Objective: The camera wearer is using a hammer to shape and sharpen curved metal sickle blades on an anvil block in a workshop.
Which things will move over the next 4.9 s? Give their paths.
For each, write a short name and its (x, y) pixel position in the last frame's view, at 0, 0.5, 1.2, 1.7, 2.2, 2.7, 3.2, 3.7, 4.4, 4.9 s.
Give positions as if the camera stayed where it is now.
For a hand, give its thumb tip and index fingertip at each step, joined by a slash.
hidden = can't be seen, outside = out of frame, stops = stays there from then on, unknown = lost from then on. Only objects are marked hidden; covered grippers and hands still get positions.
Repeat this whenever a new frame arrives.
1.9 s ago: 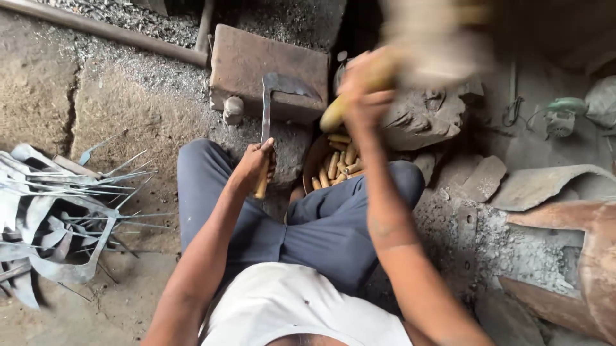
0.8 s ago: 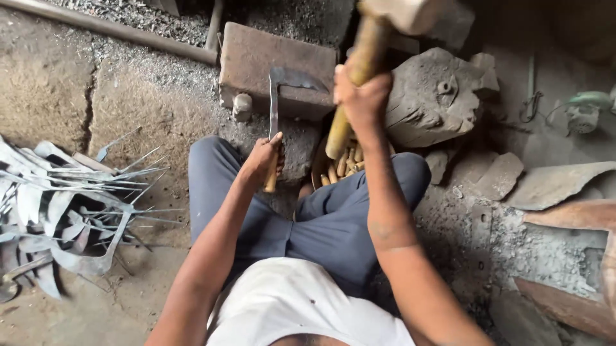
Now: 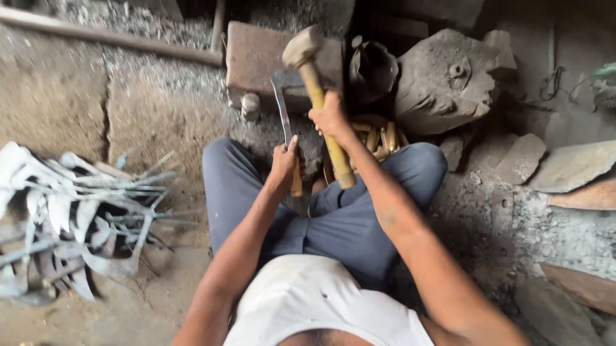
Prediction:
sledge hammer with yellow wooden handle: (317, 96) (322, 107) (330, 94) (342, 93) (342, 90) (336, 104) (341, 109) (335, 109) (311, 104) (327, 100)
sickle with wooden handle: (283, 109) (273, 109) (272, 109) (270, 112) (263, 110) (255, 110) (282, 101) (283, 106) (283, 110) (228, 82)
left hand: (297, 136)/(298, 153) (289, 135)/(291, 152) (285, 135)/(287, 151) (283, 135)/(285, 152) (279, 132)/(283, 150) (273, 132)/(279, 150) (273, 136)/(260, 148) (277, 136)/(276, 150) (271, 133)/(273, 154) (136, 96)/(163, 82)
right hand: (310, 109)/(317, 108) (315, 121)/(321, 115) (320, 114)/(334, 109) (327, 115)/(339, 107) (326, 109)/(339, 103) (329, 118)/(335, 113) (335, 123)/(343, 119) (327, 104)/(330, 118) (303, 97)/(311, 114) (325, 93)/(326, 114)

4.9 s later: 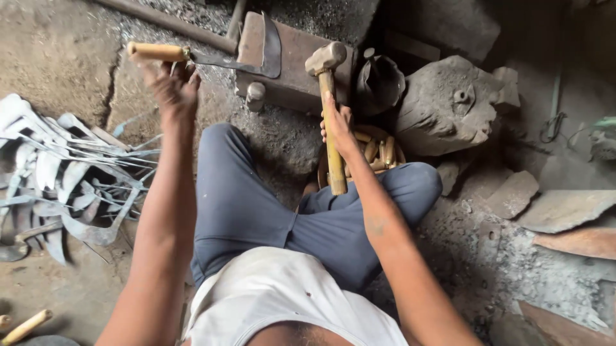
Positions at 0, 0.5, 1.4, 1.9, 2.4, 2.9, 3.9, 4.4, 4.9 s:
sledge hammer with yellow wooden handle: (329, 104) (360, 66) (338, 87) (336, 78) (343, 80) (315, 98) (327, 111) (324, 112) (313, 106)
sickle with wooden handle: (236, 65) (259, 69) (251, 79) (251, 85) (246, 82) (238, 81) (260, 64) (268, 118) (272, 124)
left hand: (140, 56)/(171, 50) (215, 9)/(213, 15) (213, 20)/(211, 25) (220, 25)/(222, 33) (216, 14)/(215, 23) (212, 23)/(212, 26) (272, 95)/(248, 88) (258, 132)/(263, 141) (267, 141)/(265, 159)
right hand: (328, 97)/(326, 117) (342, 80)/(333, 92) (338, 94)/(327, 114) (337, 85)/(328, 105) (347, 88)/(332, 107) (317, 97)/(320, 118) (322, 104)/(327, 126) (324, 104)/(320, 123) (310, 98)/(310, 123)

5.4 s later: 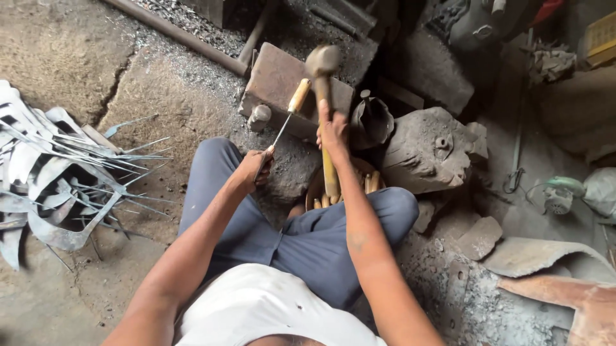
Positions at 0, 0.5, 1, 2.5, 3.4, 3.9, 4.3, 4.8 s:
sledge hammer with yellow wooden handle: (325, 111) (324, 114) (337, 105) (332, 109) (440, 108) (352, 150) (440, 149) (340, 154)
sickle with wooden handle: (280, 134) (205, 126) outside hidden hidden hidden hidden hidden
bare sickle blade with thin tang: hidden hidden hidden (158, 137) (308, 125) (304, 127) (306, 131) (307, 137)
left hand: (272, 146)/(267, 162) (206, 142)/(207, 151) outside (177, 151)/(184, 158) (299, 146)/(304, 163) (298, 143)/(300, 158) (306, 152)/(302, 161) (309, 156)/(301, 171)
right hand: (323, 102)/(325, 125) (306, 110)/(312, 112) (322, 103)/(338, 106) (318, 109)/(323, 114) (393, 119)/(398, 118) (340, 160)/(348, 158) (410, 161)/(418, 161) (329, 171)/(339, 171)

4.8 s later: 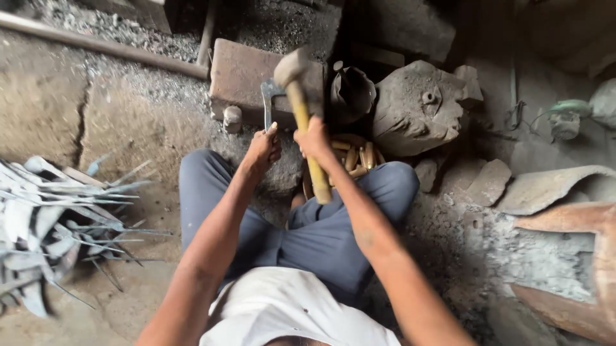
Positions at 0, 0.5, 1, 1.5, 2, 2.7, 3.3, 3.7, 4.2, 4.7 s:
sledge hammer with yellow wooden handle: (301, 113) (315, 88) (323, 88) (335, 85) (339, 84) (323, 108) (324, 114) (322, 113) (338, 79) (316, 109)
bare sickle blade with thin tang: (268, 106) (266, 103) (267, 103) (257, 100) (255, 101) (252, 92) (247, 98) (271, 90) (276, 100) (272, 102)
left hand: (275, 124)/(272, 141) (276, 123)/(273, 140) (277, 123)/(272, 139) (272, 121)/(269, 137) (270, 121)/(266, 138) (266, 117)/(263, 134) (261, 118)/(260, 134) (259, 117)/(267, 127) (273, 121)/(274, 134) (269, 122)/(276, 135)
right hand: (295, 134)/(305, 131) (303, 107)/(312, 106) (322, 108)/(340, 106) (323, 102)/(341, 107) (321, 98)/(333, 105) (314, 130)/(322, 125) (316, 130)/(321, 128) (310, 131)/(315, 130) (305, 128)/(314, 124) (305, 125)/(310, 127)

